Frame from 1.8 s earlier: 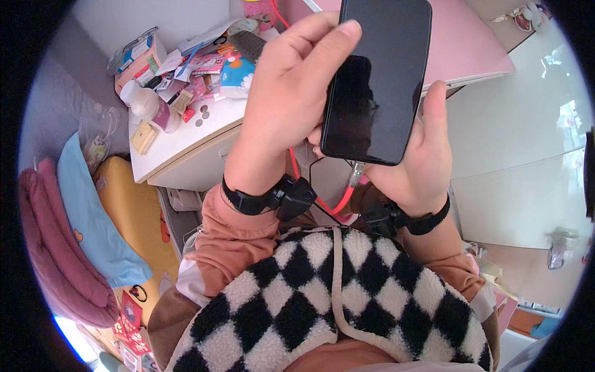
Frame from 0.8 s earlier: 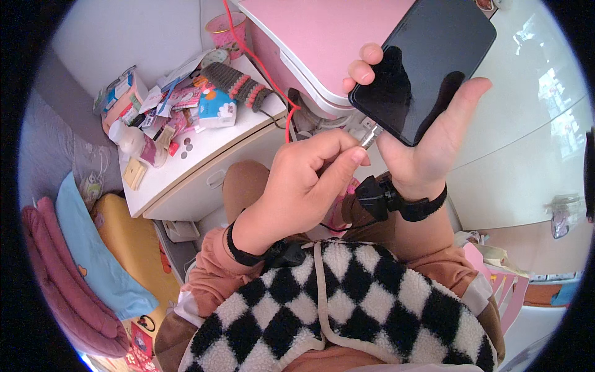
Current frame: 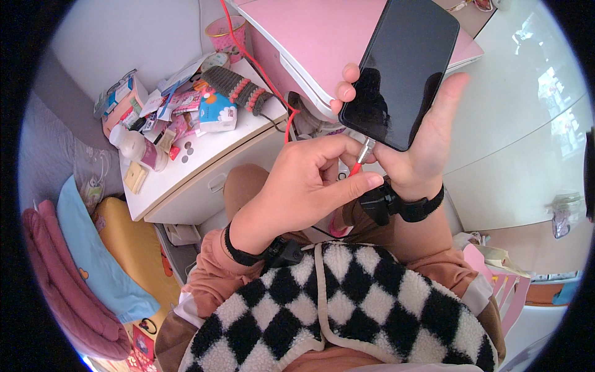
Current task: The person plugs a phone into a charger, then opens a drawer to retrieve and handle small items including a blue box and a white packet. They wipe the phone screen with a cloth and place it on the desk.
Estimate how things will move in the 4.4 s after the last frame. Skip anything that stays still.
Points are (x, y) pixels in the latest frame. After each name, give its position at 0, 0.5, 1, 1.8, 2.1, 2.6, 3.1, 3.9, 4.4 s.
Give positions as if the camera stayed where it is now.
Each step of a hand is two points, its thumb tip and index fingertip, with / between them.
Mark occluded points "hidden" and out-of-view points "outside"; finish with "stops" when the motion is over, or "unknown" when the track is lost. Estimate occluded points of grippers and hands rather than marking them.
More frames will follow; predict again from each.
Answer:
black smartphone: (400, 73) (399, 74) (398, 75) (478, 69) (478, 69) (422, 21) (400, 16) stops
pale pink charging cable: hidden hidden hidden (173, 18) (173, 18) (173, 18) (173, 18) (239, 87) (239, 85)
left hand: (369, 180)/(365, 164) (369, 186)/(365, 162) (369, 184)/(365, 162) (343, 181)/(347, 169) (292, 123)/(302, 105) outside outside outside outside
right hand: (467, 77)/(366, 63) (465, 81)/(365, 65) (465, 80)/(365, 65) (519, 89)/(464, 52) (515, 87)/(467, 51) (470, 23)/(404, 8) (443, 14)/(382, 8) stops

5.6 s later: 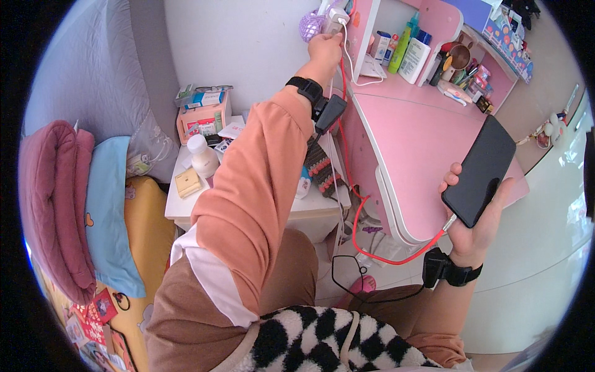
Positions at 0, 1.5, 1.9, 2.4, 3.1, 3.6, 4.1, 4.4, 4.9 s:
red charging cable: (363, 201) (347, 204) (346, 203) (348, 203) (347, 205) (346, 204) (361, 200) stops
left hand: (341, 33)/(342, 39) (319, 23)/(320, 26) (317, 22)/(320, 24) (323, 26)/(328, 29) (324, 23)/(327, 27) (320, 24)/(324, 28) (327, 27)/(333, 32) (332, 28)/(337, 32) (334, 26)/(336, 30)

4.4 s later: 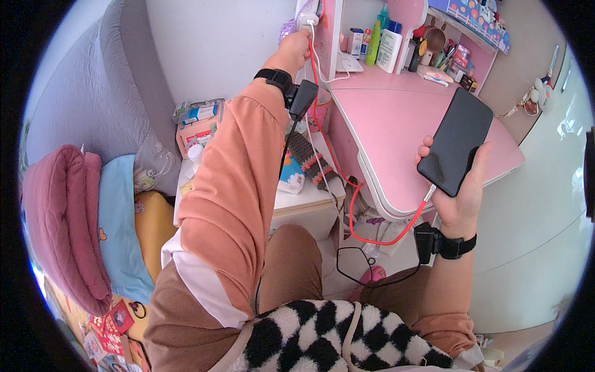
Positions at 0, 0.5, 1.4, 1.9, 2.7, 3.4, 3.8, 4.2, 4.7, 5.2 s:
black smartphone: (456, 141) (455, 143) (456, 143) (428, 134) (399, 136) stops
red charging cable: (357, 188) (357, 188) (358, 189) (364, 192) (369, 192) (367, 194) (371, 194) (369, 193) (368, 189) (369, 179)
white USB cable: (324, 80) (324, 80) (324, 80) (324, 80) (324, 80) (331, 22) (338, 21) (329, 28) (332, 30) (330, 39)
pale pink charging cable: (314, 153) (312, 154) (313, 154) (315, 153) (328, 165) (342, 181) (341, 165) (338, 156) (332, 156) (329, 162)
left hand: (307, 32)/(313, 36) (308, 30)/(311, 34) (303, 32)/(311, 35) (310, 34)/(313, 37) (312, 32)/(316, 36) (321, 28)/(324, 34) (320, 24)/(331, 32) (309, 28)/(325, 38) (319, 19)/(324, 28) (313, 19)/(316, 26)
right hand: (491, 142)/(442, 132) (485, 141)/(441, 129) (485, 141)/(441, 130) (448, 106)/(416, 117) (435, 88)/(432, 92) (322, 35)/(335, 36) (330, 33)/(341, 41) (332, 30)/(344, 36) (334, 27)/(341, 25) (316, 20)/(319, 15)

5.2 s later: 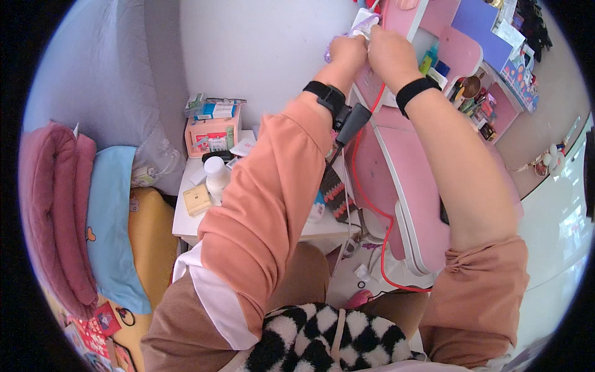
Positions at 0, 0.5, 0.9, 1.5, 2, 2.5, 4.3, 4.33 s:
white USB cable: (381, 67) (377, 76) (379, 86) (384, 97) (371, 91) (357, 89) (346, 84) (346, 84)
pale pink charging cable: (347, 191) (358, 217) (357, 238) hidden hidden hidden hidden hidden
left hand: (363, 37)/(362, 44) (367, 74)/(372, 86) (369, 86)/(376, 95) (365, 104)/(372, 113) (352, 109)/(363, 119) (339, 112)/(348, 121) (329, 109)/(342, 116) (328, 109)/(341, 116)
right hand: (374, 43)/(377, 38) (385, 56)/(387, 57) (384, 55)/(385, 52) (386, 52)/(387, 53) (380, 49)/(381, 49) (376, 47)/(378, 46) (359, 64)/(363, 55) (359, 66)/(362, 57)

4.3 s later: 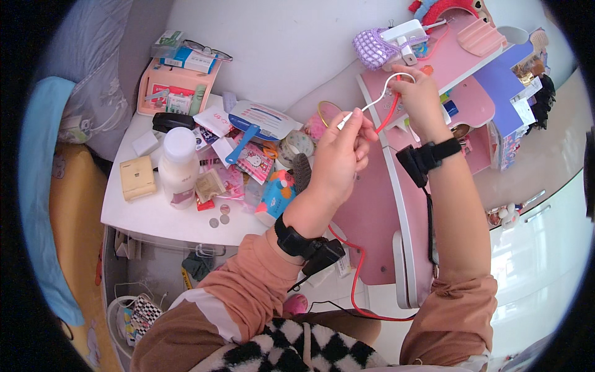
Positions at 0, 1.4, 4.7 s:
white USB cable: (384, 91) (372, 116) (395, 174)
left hand: (353, 111)/(366, 124) (324, 103)/(337, 120) (375, 132)/(367, 162)
right hand: (392, 75)/(395, 67) (416, 70)/(420, 68) unknown

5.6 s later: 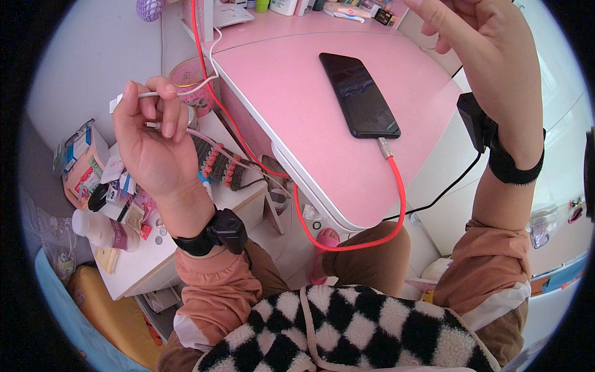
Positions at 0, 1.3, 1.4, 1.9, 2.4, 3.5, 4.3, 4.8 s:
white USB cable: (202, 85) (180, 69) (179, 70) (164, 79) (152, 88) (131, 103) (154, 92) (151, 91)
pale pink charging cable: (218, 149) (231, 107) (205, 91) (249, 91) (245, 88) (245, 114) (240, 101) (254, 91)
left hand: (124, 90)/(145, 110) (133, 106)/(148, 101) (128, 110)/(142, 104) (123, 112)/(137, 106) (120, 114)/(132, 111) (117, 118)/(129, 115) stops
right hand: outside/(425, 14) (172, 36)/(191, 38) (165, 16)/(180, 20) outside outside outside outside outside

